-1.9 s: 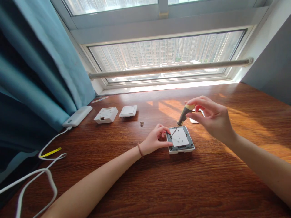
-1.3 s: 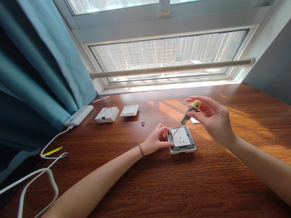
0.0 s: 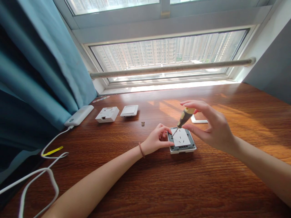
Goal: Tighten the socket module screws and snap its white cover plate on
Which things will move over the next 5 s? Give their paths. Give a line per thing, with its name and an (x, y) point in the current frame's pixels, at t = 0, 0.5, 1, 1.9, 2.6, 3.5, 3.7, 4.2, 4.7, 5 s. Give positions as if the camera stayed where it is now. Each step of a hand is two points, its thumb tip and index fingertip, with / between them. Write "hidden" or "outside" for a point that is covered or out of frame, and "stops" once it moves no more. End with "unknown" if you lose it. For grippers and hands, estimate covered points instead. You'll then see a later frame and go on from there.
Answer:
right hand: (186, 125)/(185, 108) (189, 123)/(184, 109) (189, 121)/(189, 105) (192, 115)/(191, 103) (190, 115)/(193, 102) (191, 115)/(192, 103) (190, 117)/(192, 104) (192, 119)/(192, 104) (190, 122)/(188, 108) (192, 118)/(192, 103)

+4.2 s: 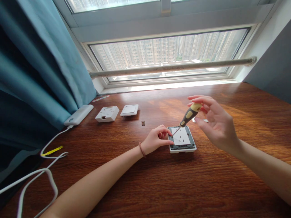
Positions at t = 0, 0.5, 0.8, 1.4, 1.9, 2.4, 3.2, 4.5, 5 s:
yellow and grey screwdriver: (185, 121) (183, 122) (184, 120) (184, 121) (182, 122) (182, 122) (183, 121) (191, 123) (190, 125)
right hand: (193, 119)/(193, 103) (191, 121)/(190, 107) (193, 117)/(193, 102) (191, 118)/(191, 103) (191, 120)/(190, 107) (192, 123)/(190, 107) (193, 119)/(192, 106) (190, 123)/(189, 111) (189, 121)/(196, 103)

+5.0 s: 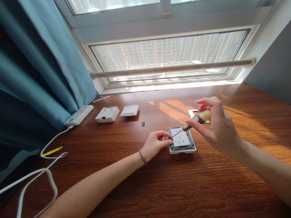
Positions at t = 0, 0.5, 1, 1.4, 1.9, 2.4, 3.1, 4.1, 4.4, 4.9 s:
yellow and grey screwdriver: (190, 125) (182, 125) (184, 125) (181, 125) (182, 124) (183, 125) (183, 125) (212, 133) (204, 147) (206, 149)
right hand: (189, 122)/(196, 104) (189, 126)/(188, 110) (189, 126)/(189, 111) (193, 126)/(189, 114) (194, 125)/(190, 111) (193, 123)/(192, 111) (192, 126)/(189, 110) (197, 130)/(193, 122) (188, 150)/(184, 129) (187, 150)/(184, 129)

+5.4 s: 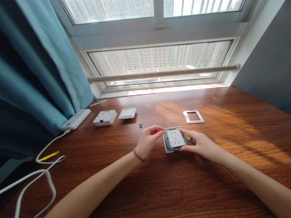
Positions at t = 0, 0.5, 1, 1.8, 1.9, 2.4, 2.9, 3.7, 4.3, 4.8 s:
yellow and grey screwdriver: (198, 147) (198, 147) (199, 147) (199, 148) (199, 148) (199, 148) (200, 148) (209, 160) (207, 159) (233, 145)
grey and white socket module: (176, 139) (176, 139) (176, 139) (175, 138) (175, 138) (175, 138) (175, 137) (170, 132) (177, 136) (201, 126)
small metal screw: (165, 131) (145, 125) stops
left hand: (166, 132)/(165, 131) (145, 122)/(144, 122) (145, 123)/(144, 124) (173, 152)/(170, 130) (173, 156)/(169, 130) (172, 155)/(168, 130) (171, 155)/(166, 128) (162, 141)/(161, 125) (171, 152)/(165, 125) (173, 155)/(166, 125)
right hand: (182, 148)/(179, 129) (183, 148)/(179, 129) (183, 148)/(179, 129) (183, 148)/(180, 134) (184, 148)/(181, 134) (183, 148)/(182, 133) (182, 148)/(181, 129) (185, 137)/(180, 138) (185, 139)/(186, 138) (210, 128)/(213, 128)

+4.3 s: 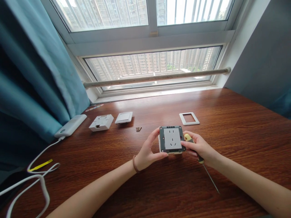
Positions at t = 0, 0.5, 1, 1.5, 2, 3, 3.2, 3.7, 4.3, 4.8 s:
yellow and grey screwdriver: (201, 160) (226, 145) (224, 147) (224, 147) (226, 147) (198, 172) (197, 171) (193, 180) stops
grey and white socket module: (172, 139) (196, 127) (193, 131) stops
white mounting box: (170, 146) (170, 143) (170, 142) (170, 142) (170, 142) (168, 139) (170, 140) (128, 136) (91, 140) (92, 139)
left hand: (166, 154)/(160, 129) (169, 158)/(162, 128) (168, 155)/(164, 129) (168, 154)/(165, 131) (167, 156)/(166, 133) (165, 152)/(162, 132) (176, 160)/(160, 131) (134, 146)/(116, 132) (95, 144)/(82, 142) (97, 143)/(80, 141)
right hand: (180, 141)/(181, 140) (203, 129)/(207, 129) (201, 134)/(203, 133) (200, 134)/(201, 133) (202, 128)/(208, 134) (181, 136)/(179, 147) (181, 136)/(180, 142) (174, 144)/(172, 149) stops

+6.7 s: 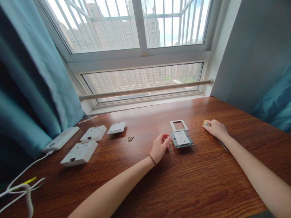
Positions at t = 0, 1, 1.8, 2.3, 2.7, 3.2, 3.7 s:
yellow and grey screwdriver: (218, 137) hidden (214, 132) stops
white cover plate frame: (179, 126) (179, 126) (183, 119) (173, 131) (177, 132) (181, 135) (182, 136)
left hand: (170, 138)/(170, 137) (169, 139)/(170, 139) (167, 134)/(166, 134) (166, 132)/(164, 128) (172, 139)/(165, 127) (174, 143)/(170, 129) (178, 150)/(172, 131)
right hand: (203, 125)/(204, 122) (194, 128)/(192, 126) (188, 126)/(187, 125) (181, 137)/(180, 136) (185, 130)/(183, 125) (186, 130)/(184, 126) (186, 130)/(185, 127)

